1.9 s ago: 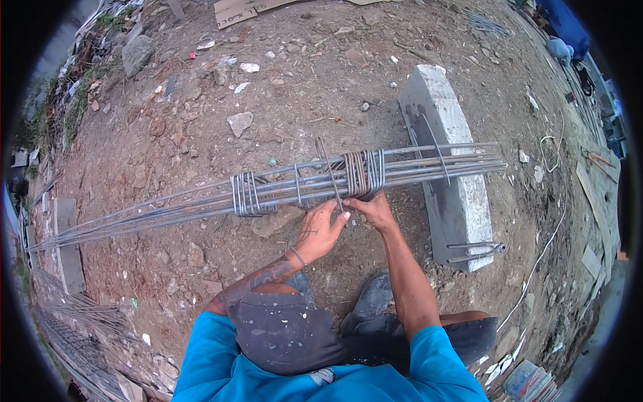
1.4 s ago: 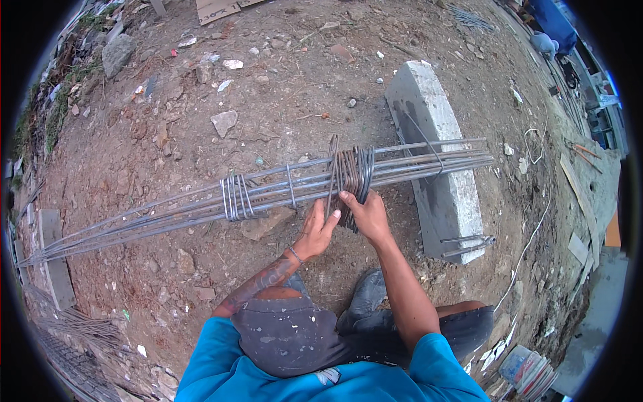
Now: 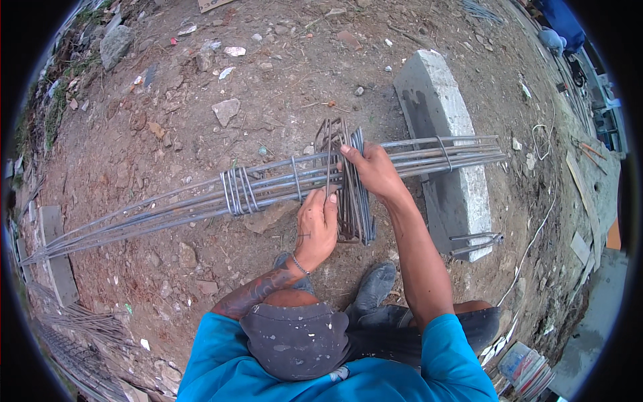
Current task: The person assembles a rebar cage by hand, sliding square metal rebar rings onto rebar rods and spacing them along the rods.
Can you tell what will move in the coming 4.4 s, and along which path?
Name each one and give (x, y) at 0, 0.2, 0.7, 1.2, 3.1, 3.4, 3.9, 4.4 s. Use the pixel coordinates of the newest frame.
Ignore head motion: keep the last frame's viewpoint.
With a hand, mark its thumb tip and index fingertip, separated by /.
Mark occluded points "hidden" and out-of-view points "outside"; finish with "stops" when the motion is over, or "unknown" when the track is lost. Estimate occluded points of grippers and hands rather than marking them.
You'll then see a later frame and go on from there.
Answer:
left hand: (332, 198)/(333, 193) (334, 198)/(335, 197) (353, 197)/(338, 188) (332, 193)/(329, 185) (428, 145)/(437, 115) (430, 138)/(435, 112) (427, 138)/(433, 114) (277, 220)/(271, 206)
right hand: (344, 149)/(346, 162) (338, 131)/(342, 148) (352, 150)/(359, 146) (354, 232)/(396, 198) (440, 165)/(447, 168) (416, 166)/(408, 170) (419, 168)/(413, 176) (420, 176)/(416, 190)

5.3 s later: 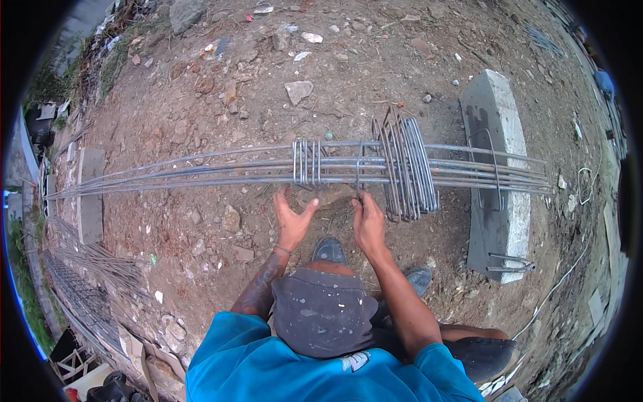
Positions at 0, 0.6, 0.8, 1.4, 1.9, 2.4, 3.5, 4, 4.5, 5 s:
small bunch of square rebar rings: (306, 163) (298, 185) (294, 175) (295, 158) (294, 168) (294, 168) (298, 142) (301, 165) (249, 163) (122, 178)
square rebar ring: (359, 171) (347, 164) (340, 146) (336, 141) (343, 178) (343, 178) (343, 178) (330, 147) (239, 157) (120, 175)
long rebar rod: (271, 148) (271, 148) (271, 148) (271, 148) (357, 140) (354, 125) (251, 133) stops
long rebar rod: hidden hidden hidden hidden (343, 178) (310, 191) (251, 241) stops
left hand: (319, 195)/(306, 193) (306, 189)/(311, 188) (303, 161)/(307, 162) (296, 151)/(277, 134) (355, 137)/(348, 124) (366, 131)/(355, 127) (327, 165)/(318, 143) (309, 179)/(304, 190) (231, 189)/(230, 184) (118, 194)/(117, 191)
right hand: (357, 203)/(358, 194) (354, 193)/(358, 182) (346, 174)/(352, 166) (339, 166)/(348, 160) (470, 185)/(461, 191) (453, 196)/(446, 204) (378, 184)/(396, 157) (332, 171)/(337, 158) (227, 176)/(238, 166) (116, 190)/(120, 184)

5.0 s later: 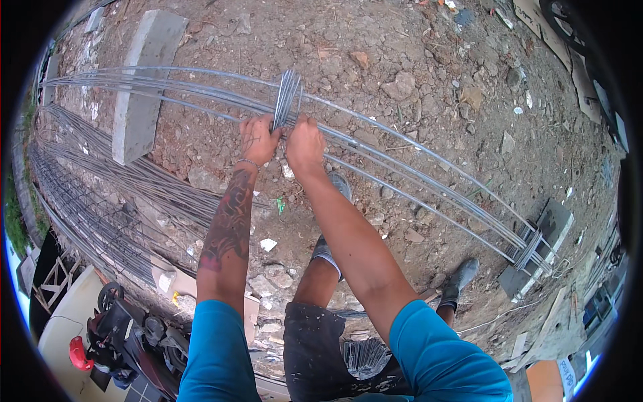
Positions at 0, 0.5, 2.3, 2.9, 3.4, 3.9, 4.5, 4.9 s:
large bunch of square rebar rings: (528, 251) (528, 251) (450, 173) (456, 187) (457, 188) (408, 162) (361, 143) (361, 143)
square rebar ring: hidden hidden (457, 185) (530, 238) (531, 249) stops
square rebar ring: hidden hidden hidden hidden hidden hidden (436, 185) (465, 196)
left hand: (281, 130)/(274, 120) (329, 166)/(307, 155) (424, 193)/(413, 177) (438, 196)/(432, 194) (472, 223)/(467, 214) (393, 170)/(378, 159) (429, 196)/(423, 178) (467, 214)/(461, 203)
right hand: (295, 131)/(303, 123) (434, 237)/(438, 227) (453, 203)/(452, 199) (525, 244)/(527, 243) (492, 239)/(503, 233) (405, 180)/(414, 174) (445, 195)/(444, 192) (472, 213)/(469, 214)

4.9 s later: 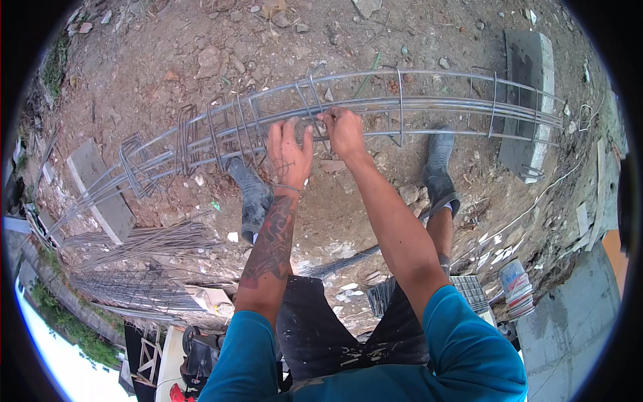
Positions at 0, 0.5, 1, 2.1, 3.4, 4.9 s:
large bunch of square rebar rings: (186, 141) (186, 141) (186, 141) (186, 141) (194, 140) (106, 186)
small bunch of square rebar rings: (136, 166) (136, 166) (136, 166) (136, 166) (140, 158) (97, 181)
square rebar ring: (401, 106) (489, 99) (500, 102) (438, 110) stops
square rebar ring: (316, 100) (390, 107) (396, 92) (342, 100) (387, 111) (387, 111)
left hand: (302, 125)/(284, 120) (343, 119)/(327, 114) (416, 117)/(406, 120) (321, 131)/(316, 135) (152, 173)/(148, 175) (125, 190)/(124, 189)
right hand: (321, 116)/(328, 118) (482, 116)/(498, 117) (505, 123)/(509, 123) (352, 129)/(360, 129) (201, 144)/(220, 133) (126, 187)/(130, 184)

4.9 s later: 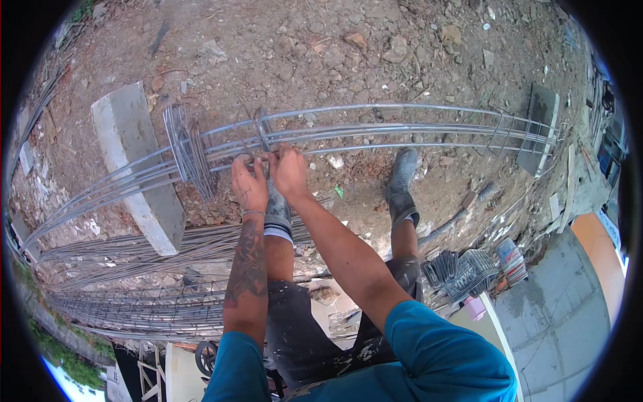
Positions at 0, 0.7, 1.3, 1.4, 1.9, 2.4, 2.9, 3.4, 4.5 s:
large bunch of square rebar rings: (199, 161) (199, 161) (199, 161) (199, 161) (199, 161) (199, 161) (199, 161) (199, 161) (202, 145)
square rebar ring: (494, 131) (494, 131) (494, 131) (494, 131) (494, 131) (494, 131) (504, 125) (466, 119) hidden
square rebar ring: (264, 133) (385, 115) (430, 120) (431, 119) (486, 124) hidden hidden hidden hidden
square rebar ring: (257, 136) (282, 133) (294, 131) (327, 132) (417, 133) (417, 118) (386, 116) (386, 116) hidden
square rebar ring: hidden hidden hidden (292, 152) (368, 123) (422, 122) (428, 121) (375, 132) hidden
left hand: (258, 160)/(249, 159) (299, 151)/(282, 143) (307, 151)/(300, 154) (335, 150)/(328, 154) (383, 137)/(373, 139) (430, 137)/(421, 138) (432, 141)/(424, 142) (351, 149)/(339, 147) (195, 159)/(183, 162)
right hand: (270, 154)/(275, 152) (380, 128)/(382, 131) (431, 132)/(434, 135) (433, 133)/(438, 136) (478, 140)/(482, 135) (475, 142)/(480, 137) (500, 137)/(507, 136) (468, 135)/(471, 134) (203, 175)/(210, 158)

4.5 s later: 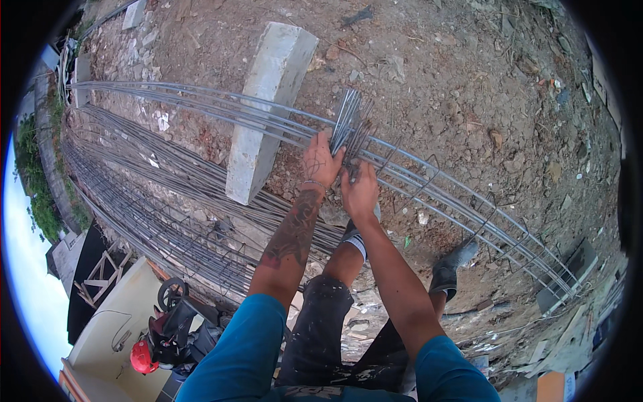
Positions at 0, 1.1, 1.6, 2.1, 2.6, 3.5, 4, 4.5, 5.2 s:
large bunch of square rebar rings: (357, 143) (358, 133) (359, 145) (357, 147) (295, 121) (295, 128) (295, 128) hidden hidden
small bunch of square rebar rings: (345, 121) (336, 127) (337, 129) (337, 131) (288, 107) (286, 112) (286, 112) hidden hidden
left hand: (344, 149)/(328, 143) (337, 150)/(318, 144) (337, 158)/(319, 148) (341, 166)/(325, 156) (289, 131)/(280, 120) (298, 177)/(283, 171) (409, 221)/(400, 210) (494, 325)/(495, 316) (531, 319)/(535, 306)
right hand: (347, 169)/(361, 160) (356, 154)/(372, 149) (328, 180)/(333, 171) (354, 154)/(368, 148) (296, 126)/(302, 128) (342, 220)/(349, 216) (454, 291)/(455, 289) (436, 366)/(432, 364) (460, 376)/(455, 373)

